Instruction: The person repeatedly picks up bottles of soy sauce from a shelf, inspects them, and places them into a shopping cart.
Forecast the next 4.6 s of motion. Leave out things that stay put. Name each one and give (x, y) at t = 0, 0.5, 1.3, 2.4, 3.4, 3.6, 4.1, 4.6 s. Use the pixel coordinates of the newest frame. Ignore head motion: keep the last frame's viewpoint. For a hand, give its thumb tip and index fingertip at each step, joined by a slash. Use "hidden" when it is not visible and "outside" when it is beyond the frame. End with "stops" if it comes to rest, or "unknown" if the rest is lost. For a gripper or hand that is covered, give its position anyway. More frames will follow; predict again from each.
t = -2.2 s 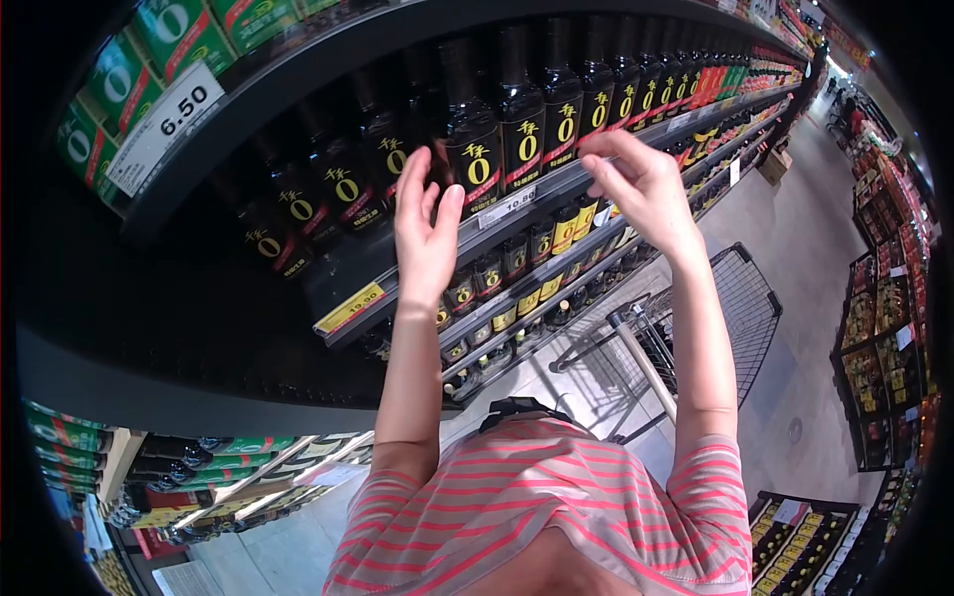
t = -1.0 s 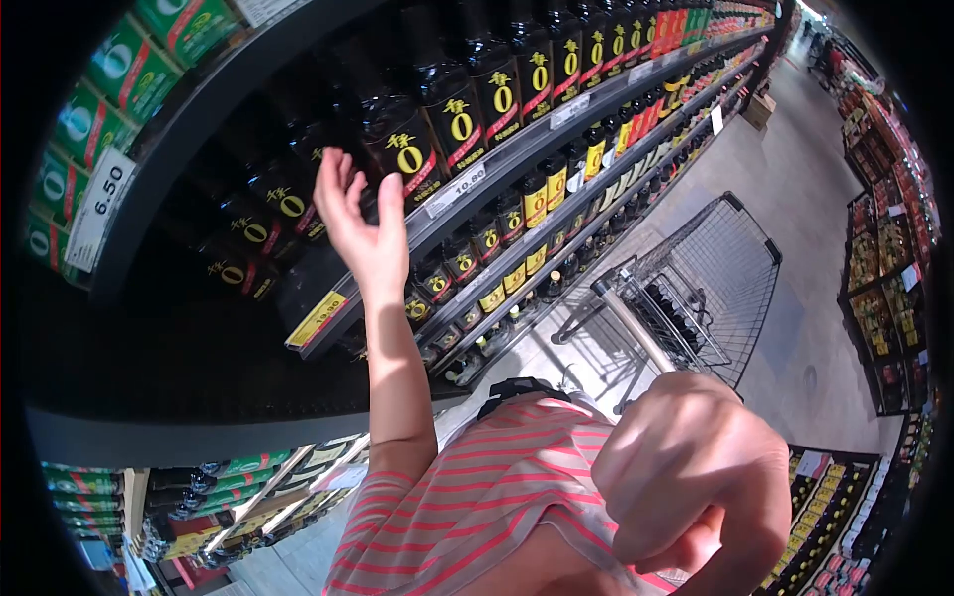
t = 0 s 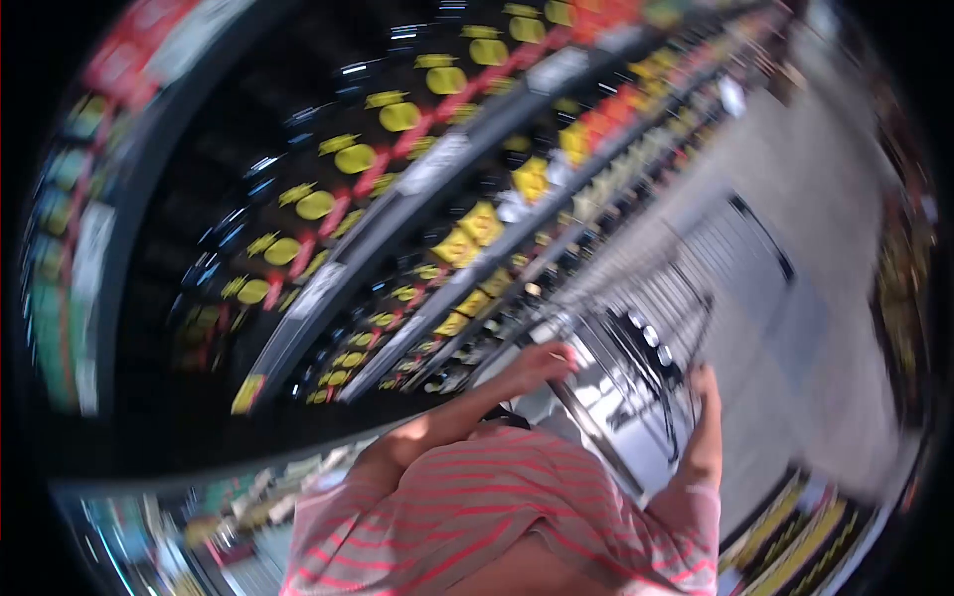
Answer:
dark soy sauce bottle with black label: (668, 375) (671, 371) (698, 344) (260, 445) (188, 370) (195, 361) (210, 342) (213, 340)
right hand: (686, 366)/(689, 373) (665, 372)/(670, 368) (726, 361)/(732, 342) (233, 431)/(235, 402) (163, 360)/(153, 318) (162, 347)/(152, 304) (169, 320)/(164, 286) (169, 321)/(164, 287)

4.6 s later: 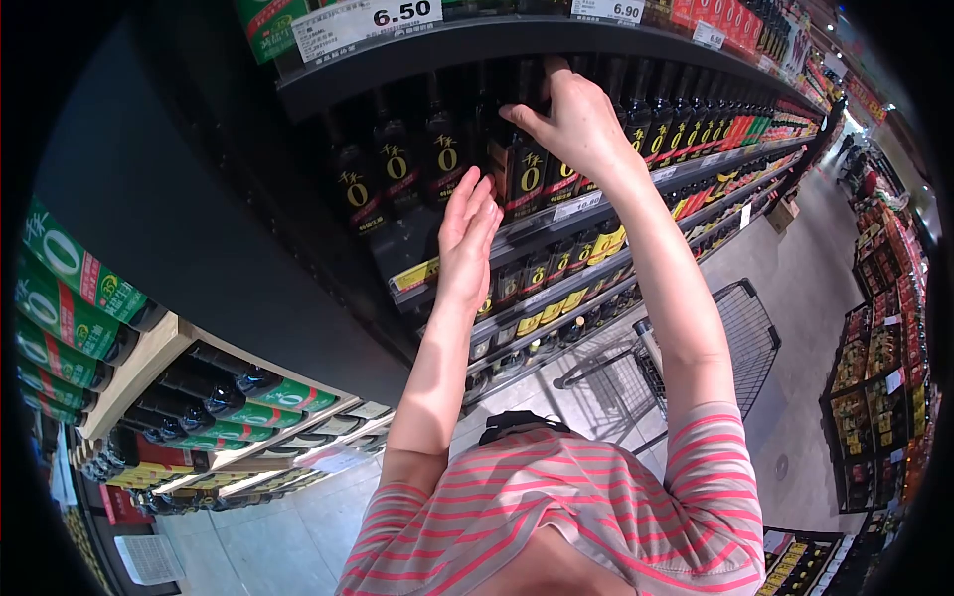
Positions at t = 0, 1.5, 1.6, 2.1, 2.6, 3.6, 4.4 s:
dark soy sauce bottle with black label: (682, 381) (682, 381) (682, 381) (682, 381) (684, 380) (730, 366) (664, 325)
left hand: (488, 200)/(474, 171) (583, 313)/(590, 297) (604, 342)/(611, 331) (683, 372)/(692, 359) (682, 367)/(680, 359) (684, 370)/(683, 360) (602, 326)/(621, 325)
right hand: (512, 111)/(550, 87) (695, 288)/(697, 283) (718, 321)/(720, 320) (719, 379)/(718, 384) (684, 385)/(685, 380) (743, 370)/(741, 363) (717, 295)/(717, 278)

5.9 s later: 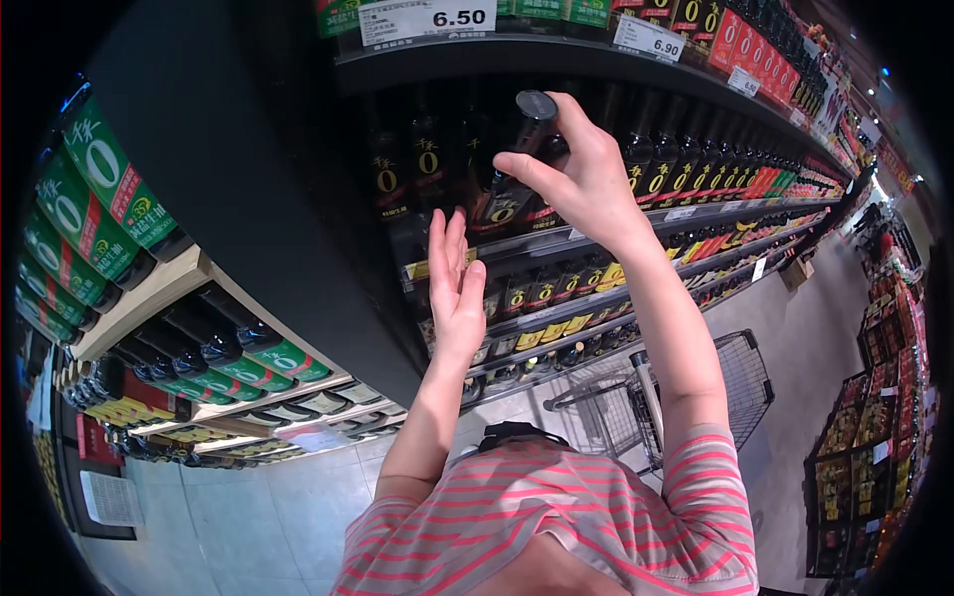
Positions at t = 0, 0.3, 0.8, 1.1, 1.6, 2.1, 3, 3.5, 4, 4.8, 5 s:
dark soy sauce bottle with black label: (673, 406) (673, 406) (673, 406) (673, 406) (673, 406) (673, 406) (673, 406) (671, 406) (669, 408) (762, 357) (740, 349)
right hand: (500, 161)/(534, 112) (482, 146)/(524, 117) (486, 127)/(509, 76) (491, 127)/(509, 73) (493, 125)/(506, 69) (510, 133)/(523, 81) (711, 403)/(710, 403) (661, 405)/(665, 406) (665, 413)/(669, 406) (774, 385)/(776, 375) (765, 377)/(767, 362)

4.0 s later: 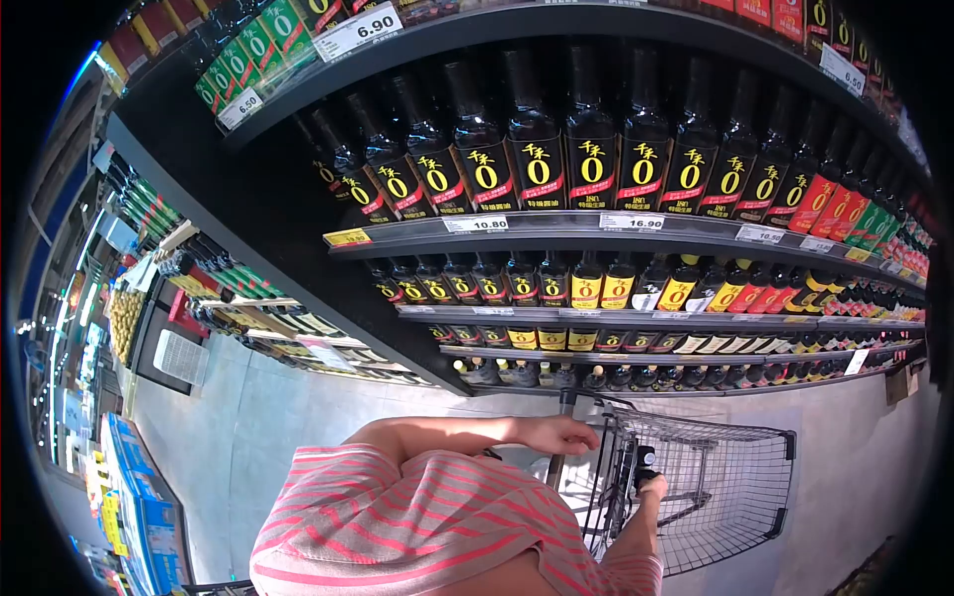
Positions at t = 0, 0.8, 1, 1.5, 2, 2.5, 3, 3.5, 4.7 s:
dark soy sauce bottle with black label: (647, 480) (690, 478) (588, 436) (421, 343) (344, 283) (319, 290) (258, 213) (312, 197) (325, 194)
left hand: (583, 454)/(595, 449) (582, 428)/(602, 420) (554, 369)/(585, 370) (403, 337)/(433, 335) (329, 300)/(359, 308) (311, 302)/(339, 282) (299, 266)/(276, 222) (313, 249)/(289, 207) (316, 241)/(298, 200)
right hand: (641, 483)/(651, 478) (691, 529)/(707, 518) (617, 505)/(635, 486) (400, 313)/(430, 293) (309, 231)/(330, 217) (273, 262)/(289, 233) (240, 198)/(242, 166) (282, 171)/(303, 148) (298, 158)/(300, 128)

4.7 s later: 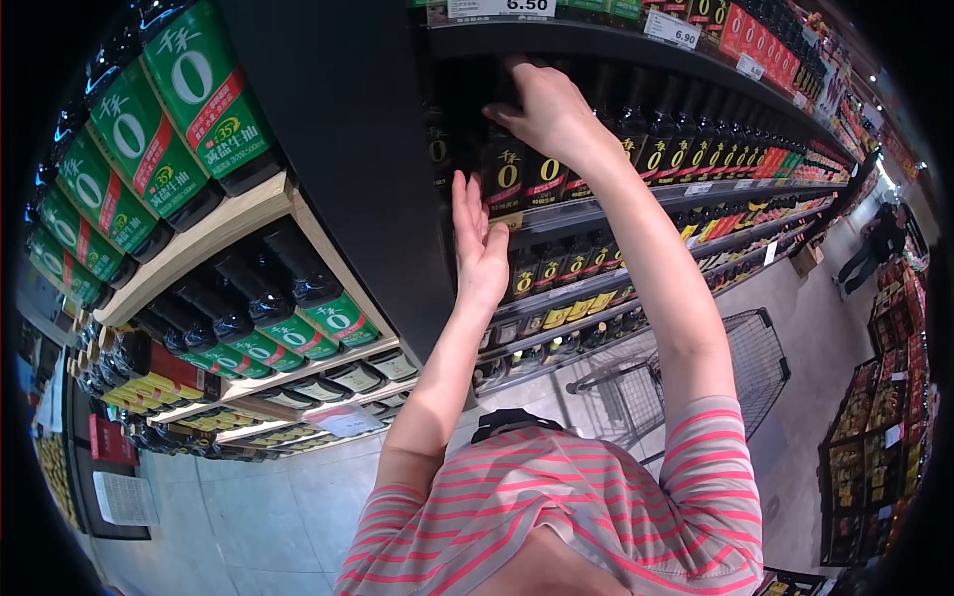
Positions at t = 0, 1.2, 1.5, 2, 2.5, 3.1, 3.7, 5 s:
dark soy sauce bottle with black label: hidden (688, 365) (684, 365) (700, 369) (780, 319) (664, 291) (577, 279) (460, 178)
left hand: (500, 226)/(455, 172) (702, 373)/(707, 358) (701, 363)/(702, 355) (704, 362)/(703, 355) (704, 354)/(707, 345) (605, 324)/(611, 310) (541, 335)/(526, 298) (506, 286)/(476, 245)
right hand: (493, 108)/(508, 70) (701, 366)/(706, 361) (681, 368)/(682, 363) (707, 371)/(708, 366) (799, 333)/(800, 330) (708, 244)/(710, 227) (618, 215)/(633, 169) (438, 145)/(462, 77)

